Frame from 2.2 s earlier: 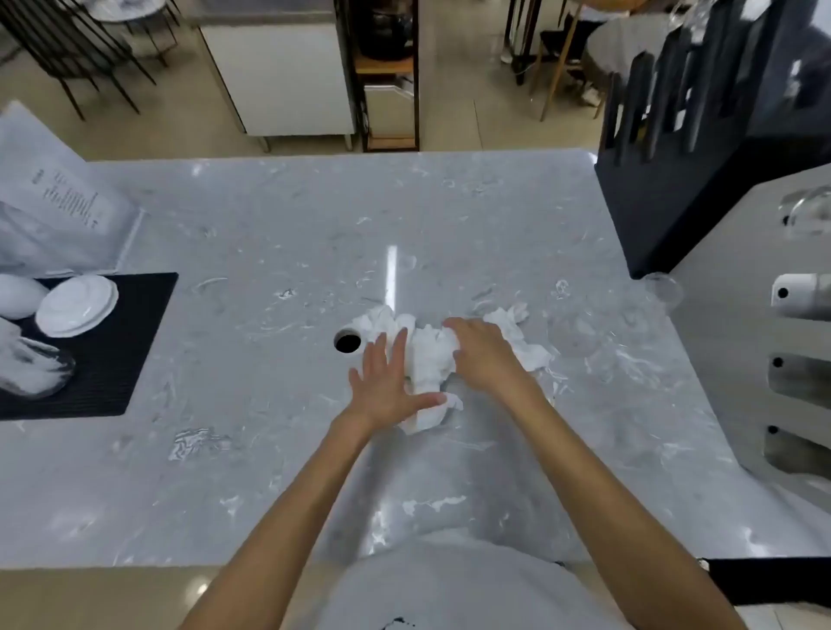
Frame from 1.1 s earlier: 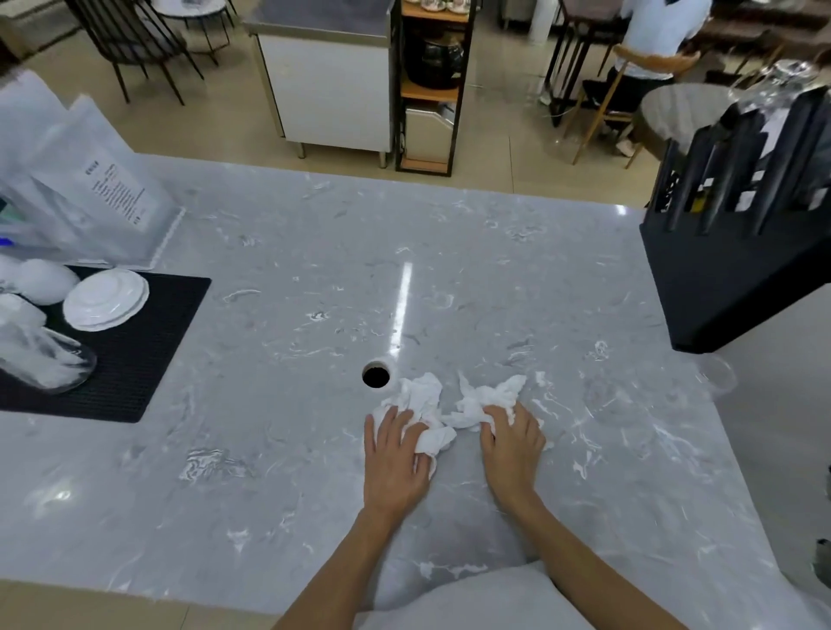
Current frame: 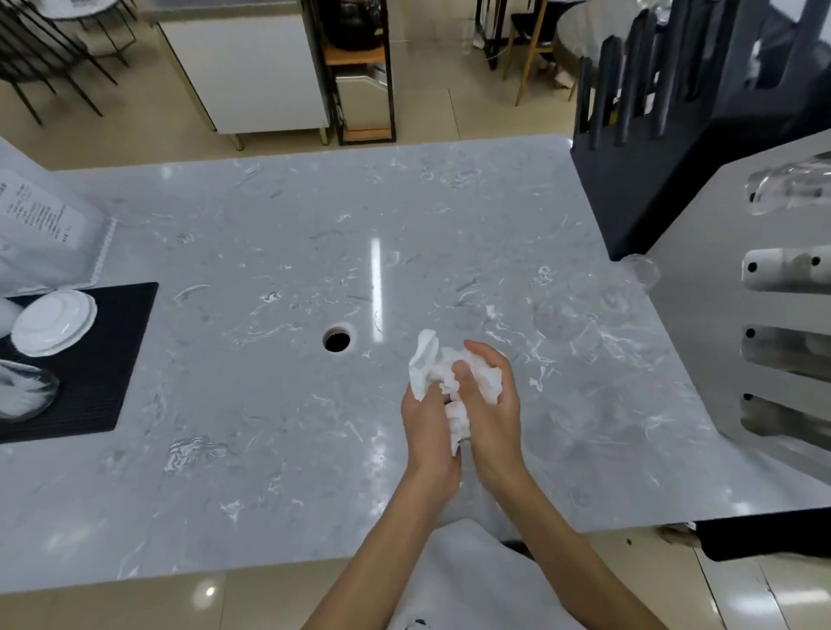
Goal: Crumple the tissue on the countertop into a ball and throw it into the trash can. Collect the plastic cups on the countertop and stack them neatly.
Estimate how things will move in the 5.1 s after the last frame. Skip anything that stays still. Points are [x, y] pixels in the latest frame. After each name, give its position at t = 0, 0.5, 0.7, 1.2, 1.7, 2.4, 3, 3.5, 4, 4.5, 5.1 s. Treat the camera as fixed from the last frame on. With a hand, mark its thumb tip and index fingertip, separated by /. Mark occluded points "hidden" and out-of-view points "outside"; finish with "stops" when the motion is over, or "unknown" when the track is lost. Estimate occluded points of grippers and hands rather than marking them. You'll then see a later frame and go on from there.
white tissue: [431, 370] [580, 396] [715, 433] outside outside outside hidden hidden hidden hidden hidden
white tissue: [478, 377] [656, 416] [799, 448] outside outside outside hidden hidden hidden hidden hidden
clear plastic cup: hidden hidden hidden hidden hidden hidden hidden [626, 425] [546, 399] [454, 352] [450, 355]
clear plastic cup: [561, 322] [561, 322] [561, 322] [561, 322] [561, 322] [561, 322] [561, 322] [561, 322] [561, 322] [562, 316] [467, 366]
left hand: [451, 382]/[460, 367] [579, 363]/[588, 334] [724, 396]/[739, 415] outside outside outside outside [582, 445]/[538, 386] [513, 392]/[486, 362] [404, 335]/[416, 331] [417, 331]/[421, 327]
right hand: [458, 362]/[465, 346] [618, 402]/[634, 399] [727, 423]/[767, 421] outside outside outside outside [670, 430]/[646, 403] [572, 382]/[571, 352] [551, 286]/[565, 261] [468, 342]/[467, 314]

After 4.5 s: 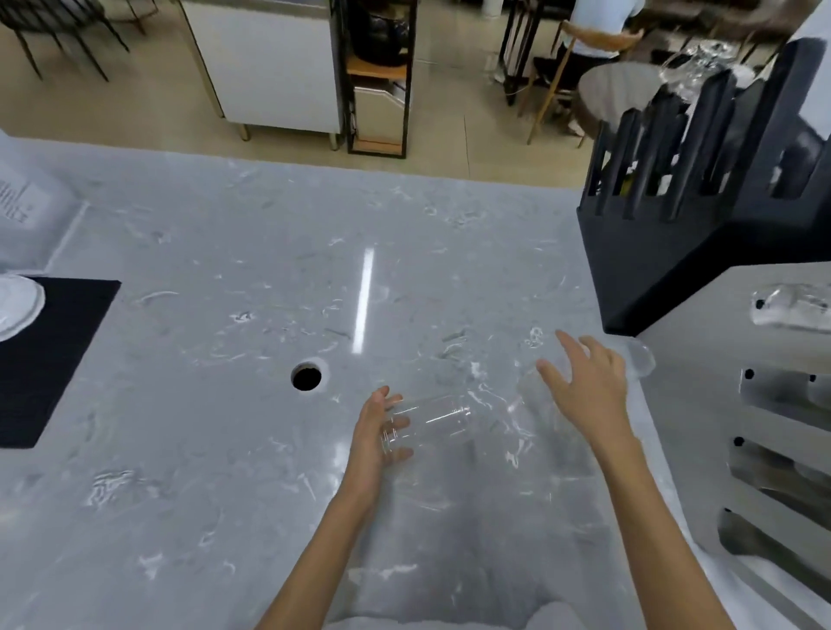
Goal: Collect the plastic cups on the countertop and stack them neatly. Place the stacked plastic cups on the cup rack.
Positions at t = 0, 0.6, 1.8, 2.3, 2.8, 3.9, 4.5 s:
clear plastic cup: [428, 423] [423, 433] [447, 477] [439, 478] [414, 483] [559, 501] outside
clear plastic cup: [548, 387] [441, 432] [448, 473] [441, 474] [419, 476] [530, 485] outside
clear plastic cup: [596, 374] [596, 374] [546, 464] [446, 473] [424, 473] [522, 479] outside
clear plastic cup: [631, 359] [631, 359] [631, 359] [631, 359] [591, 404] [594, 509] outside
left hand: [377, 395]/[391, 388] [392, 398]/[397, 388] [406, 431]/[411, 428] [407, 448]/[410, 444] [379, 455]/[381, 449] [548, 464]/[518, 440] outside
right hand: [541, 363]/[559, 336] [446, 419]/[449, 385] [578, 458]/[586, 434] [540, 386]/[542, 370] [540, 421]/[560, 397] [580, 507]/[589, 474] outside

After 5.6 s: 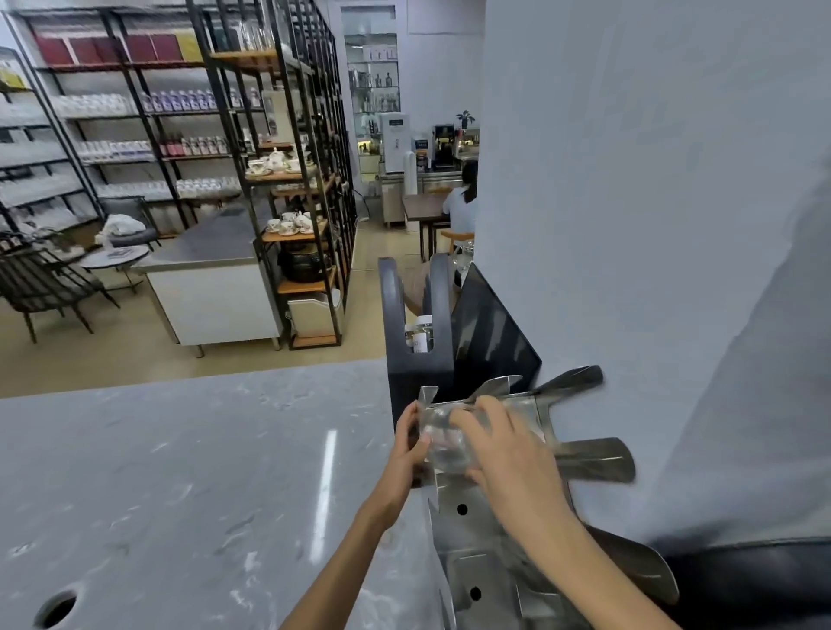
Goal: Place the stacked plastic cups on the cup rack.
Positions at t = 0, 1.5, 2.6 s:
clear plastic cup: [448, 435] [454, 434] [465, 437]
right hand: [475, 485]/[457, 421] [453, 464]/[464, 401] [465, 462]/[478, 400]

